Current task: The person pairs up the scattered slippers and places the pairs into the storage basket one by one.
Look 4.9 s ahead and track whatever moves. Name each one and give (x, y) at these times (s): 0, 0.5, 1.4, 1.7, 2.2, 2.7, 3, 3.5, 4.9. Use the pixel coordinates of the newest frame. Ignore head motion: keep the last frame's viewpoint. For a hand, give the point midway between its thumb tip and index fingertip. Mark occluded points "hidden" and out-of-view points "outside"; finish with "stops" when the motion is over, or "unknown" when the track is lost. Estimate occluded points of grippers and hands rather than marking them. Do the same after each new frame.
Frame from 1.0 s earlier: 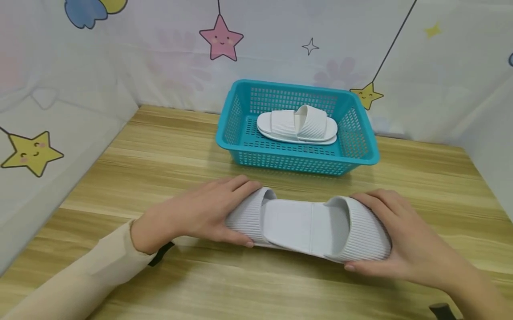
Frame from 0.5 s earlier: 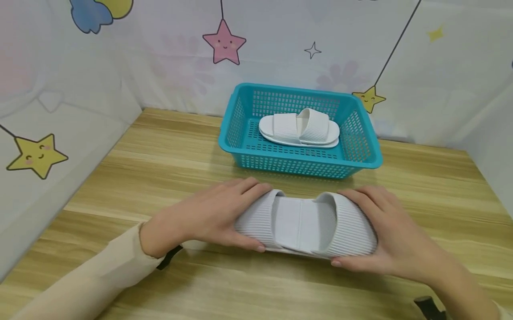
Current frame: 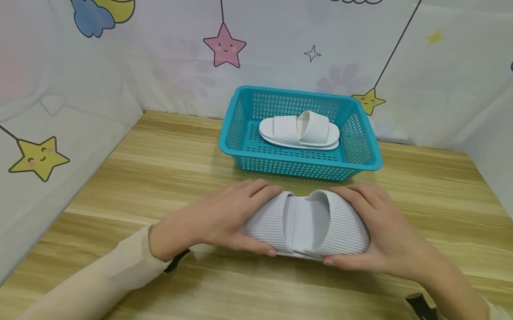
light gray ribbed slipper: (273, 222) (280, 222) (285, 213) (298, 197) (305, 167) (300, 134) (294, 120) (289, 124) (283, 143)
light gray ribbed slipper: (326, 225) (321, 222) (334, 215) (345, 202) (350, 173) (341, 142) (331, 127) (321, 128) (314, 143)
left hand: (276, 219) (284, 219) (258, 181) (239, 168) stops
right hand: (321, 224) (314, 220) (325, 213) (341, 203) (349, 173) (337, 143) (329, 130) (317, 127) (308, 142)

